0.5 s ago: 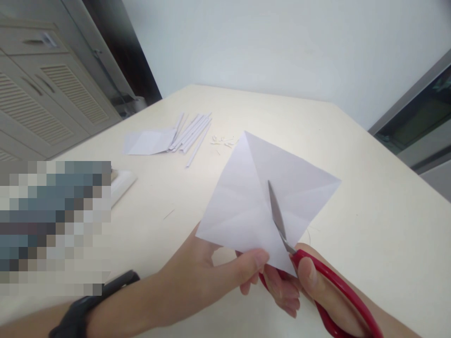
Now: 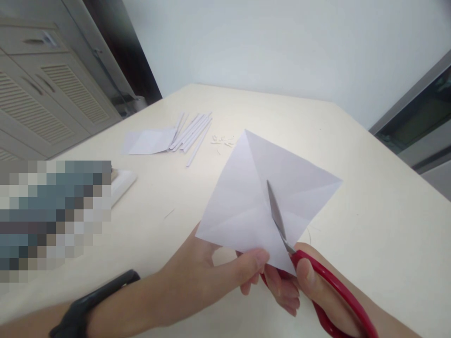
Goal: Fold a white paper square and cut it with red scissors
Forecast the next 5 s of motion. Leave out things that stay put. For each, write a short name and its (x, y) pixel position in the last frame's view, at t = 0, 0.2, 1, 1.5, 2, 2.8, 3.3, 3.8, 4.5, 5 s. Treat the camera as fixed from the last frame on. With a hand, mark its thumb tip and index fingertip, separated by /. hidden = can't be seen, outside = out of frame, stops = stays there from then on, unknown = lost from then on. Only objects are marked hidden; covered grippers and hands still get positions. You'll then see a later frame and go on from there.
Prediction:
creased white paper square: (265, 199) (267, 200) (265, 202) (263, 203) (268, 200) (198, 141) (234, 187) (247, 196) (268, 195) (270, 185)
red-handled scissors: (292, 254) (292, 253) (291, 254) (291, 254) (290, 249) (275, 283) (326, 193) (313, 198) (324, 186) (317, 189)
left hand: (267, 254)/(254, 285) (267, 253)/(262, 283) (265, 254)/(252, 289) (263, 256)/(245, 289) (264, 246)/(249, 280) (202, 150)/(210, 150) (217, 201)/(233, 183) (230, 217)/(251, 205) (251, 213)/(264, 221) (258, 197)/(265, 184)

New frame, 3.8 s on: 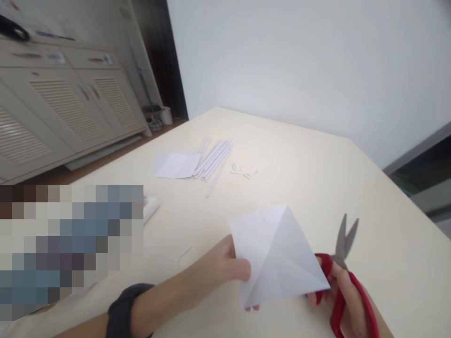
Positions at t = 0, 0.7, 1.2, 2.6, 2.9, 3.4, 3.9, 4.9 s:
creased white paper square: (273, 255) (295, 257) (295, 241) (289, 263) (295, 260) (281, 273) (256, 235) (257, 234)
red-handled scissors: (338, 263) (355, 259) (346, 259) (364, 289) (370, 291) (365, 303) (337, 294) (313, 331)
left hand: (257, 281)/(277, 265) (277, 275)/(289, 285) (282, 253)/(287, 235) (273, 283)/(278, 307) (282, 291)/(285, 320) (285, 337)/outside (267, 288)/(259, 321) (267, 275)/(261, 327)
right hand: (332, 265)/(307, 281) (330, 273)/(333, 275) (321, 269)/(327, 266) (320, 297)/(334, 302) (320, 296)/(336, 302) (318, 315)/(335, 322) (392, 321)/outside outside

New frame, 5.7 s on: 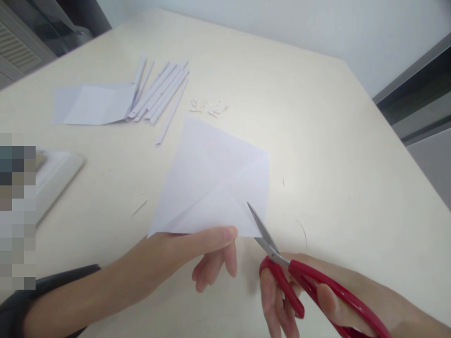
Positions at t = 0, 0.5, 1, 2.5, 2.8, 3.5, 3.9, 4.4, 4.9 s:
creased white paper square: (220, 181) (220, 180) (219, 181) (214, 191) (215, 188) (219, 180) (222, 174) (217, 175) (218, 172)
red-handled scissors: (276, 257) (275, 257) (276, 258) hidden hidden hidden (271, 246) (274, 261) (274, 248)
left hand: (236, 226)/(227, 279) (238, 226)/(227, 276) (238, 225)/(225, 274) (243, 233)/(220, 277) unknown
right hand: (328, 289)/(275, 323) (318, 276)/(271, 315) (325, 276)/(272, 330) unknown

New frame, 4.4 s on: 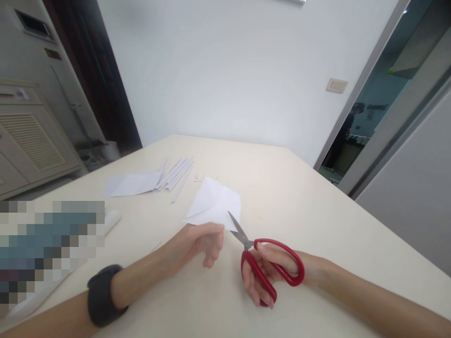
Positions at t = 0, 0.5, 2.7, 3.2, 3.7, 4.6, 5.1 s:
red-handled scissors: (248, 245) (249, 242) hidden (251, 253) (251, 253) (251, 252) (253, 255)
left hand: (225, 225)/(220, 249) (225, 226)/(222, 250) (227, 229)/(223, 255) stops
right hand: (267, 229)/(250, 296) (265, 229)/(251, 286) unknown

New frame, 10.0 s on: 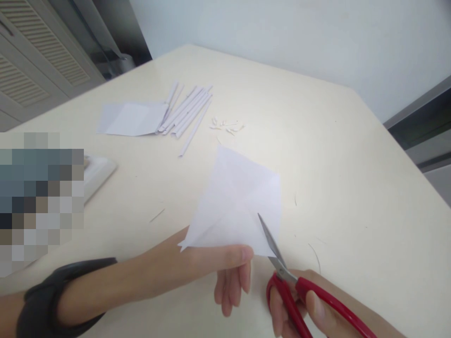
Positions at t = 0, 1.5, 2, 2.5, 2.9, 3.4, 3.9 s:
creased white paper square: (240, 202) (242, 207) (242, 208) (244, 211) (243, 213) (242, 210) (244, 208)
left hand: (259, 243)/(243, 293) (255, 256)/(240, 305) (255, 254)/(242, 304) (253, 260)/(240, 308) (255, 259)/(241, 310) (256, 260)/(241, 310) (259, 257)/(243, 309)

